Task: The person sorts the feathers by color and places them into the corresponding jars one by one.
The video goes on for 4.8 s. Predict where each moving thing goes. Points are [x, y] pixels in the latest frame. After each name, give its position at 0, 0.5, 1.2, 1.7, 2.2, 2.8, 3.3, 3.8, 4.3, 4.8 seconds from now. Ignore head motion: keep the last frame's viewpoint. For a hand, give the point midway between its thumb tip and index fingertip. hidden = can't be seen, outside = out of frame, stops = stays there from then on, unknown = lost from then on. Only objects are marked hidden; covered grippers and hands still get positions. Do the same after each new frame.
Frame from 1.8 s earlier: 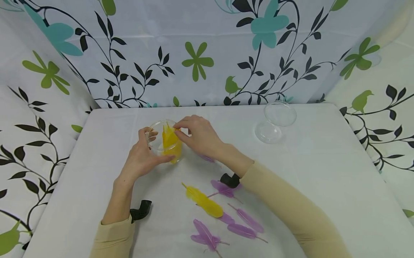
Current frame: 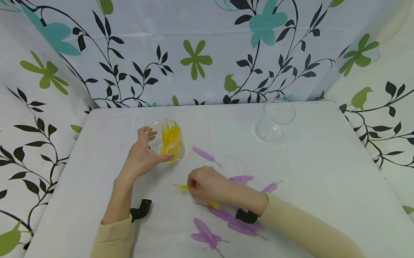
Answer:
yellow feather: [199, 196] [186, 159] [167, 138] [165, 134] stops
clear plastic jar: [275, 120] [275, 120] [275, 120] [275, 120] [275, 120] [274, 120] [274, 123] [275, 142] [275, 146] [277, 146]
left hand: [159, 141] [159, 141] [159, 141] [159, 141] [160, 141] [159, 141] [159, 141] [154, 136] [202, 140] [217, 159]
right hand: [188, 188] [180, 148] [164, 127] [171, 129] [222, 112] [275, 111] [276, 114] [276, 134] [276, 141] [277, 141]

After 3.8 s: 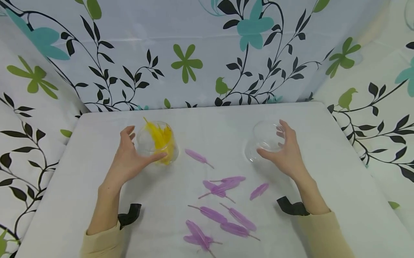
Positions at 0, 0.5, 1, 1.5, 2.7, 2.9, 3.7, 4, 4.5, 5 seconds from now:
purple feather: [197, 157] [197, 157] hidden hidden [269, 144] [267, 149] [260, 153] stops
left hand: [145, 138] [192, 142] [209, 161] [208, 163] [265, 137] [265, 142] [229, 156] [215, 178] [216, 183] [214, 179]

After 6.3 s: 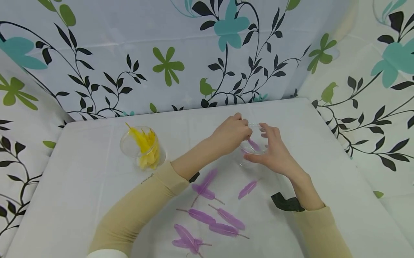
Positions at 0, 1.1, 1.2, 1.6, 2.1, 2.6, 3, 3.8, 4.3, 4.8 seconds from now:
purple feather: [208, 181] [208, 181] [208, 181] [203, 175] [205, 161] [231, 115] [251, 116] [254, 143] hidden hidden
left hand: [242, 139] [207, 161] [203, 170] [200, 181] [199, 167] [227, 120] [247, 121] [247, 141] [224, 142] [199, 187]

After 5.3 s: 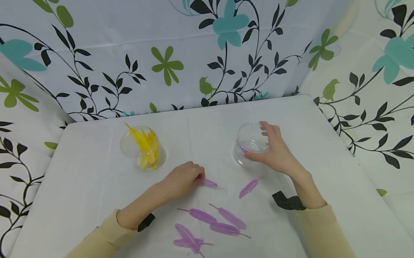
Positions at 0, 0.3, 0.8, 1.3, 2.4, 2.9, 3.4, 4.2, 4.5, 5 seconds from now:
purple feather: [209, 183] [210, 148] [243, 131] [250, 146] hidden hidden hidden hidden hidden hidden
purple feather: [249, 188] [249, 188] [249, 188] [249, 188] [249, 188] [250, 185] [224, 161] [252, 138] [248, 147] hidden
left hand: [199, 181] [202, 149] [232, 131] [246, 141] [231, 182] [236, 188] [212, 171] [240, 135] [247, 142] [224, 156]

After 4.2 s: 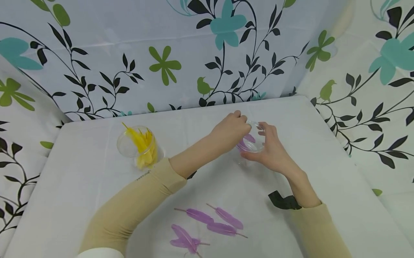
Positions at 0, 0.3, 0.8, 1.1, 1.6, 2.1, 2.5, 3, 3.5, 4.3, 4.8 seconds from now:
purple feather: [249, 138] [245, 147] hidden hidden hidden hidden hidden hidden hidden hidden hidden
purple feather: [199, 216] [199, 216] [199, 216] [199, 216] [198, 217] [205, 153] [233, 130] [252, 142] hidden hidden hidden
purple feather: [228, 218] [228, 218] [228, 218] [228, 218] [228, 218] [228, 218] [228, 218] [228, 218] [228, 218] [227, 216] [227, 164]
left hand: [238, 135] [244, 142] [221, 156] [199, 196] [186, 213] [194, 158] [225, 132] [246, 140] [233, 142] [204, 209] [205, 173]

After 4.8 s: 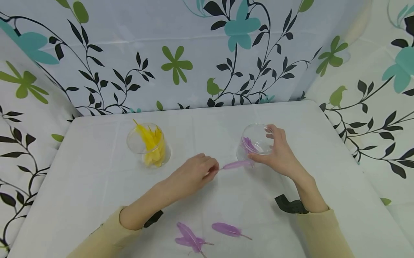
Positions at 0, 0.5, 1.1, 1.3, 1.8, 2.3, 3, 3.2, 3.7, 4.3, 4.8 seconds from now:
purple feather: [236, 165] [255, 135] [253, 147] [252, 149] hidden hidden hidden hidden hidden hidden hidden
purple feather: [228, 229] [228, 229] [228, 229] [228, 229] [228, 229] [229, 230] [228, 177] [233, 147] [254, 135] [253, 148] hidden
left hand: [214, 173] [233, 136] [249, 145] [249, 147] [226, 198] [214, 225] [215, 181] [219, 152] [240, 134] [251, 143] [229, 149]

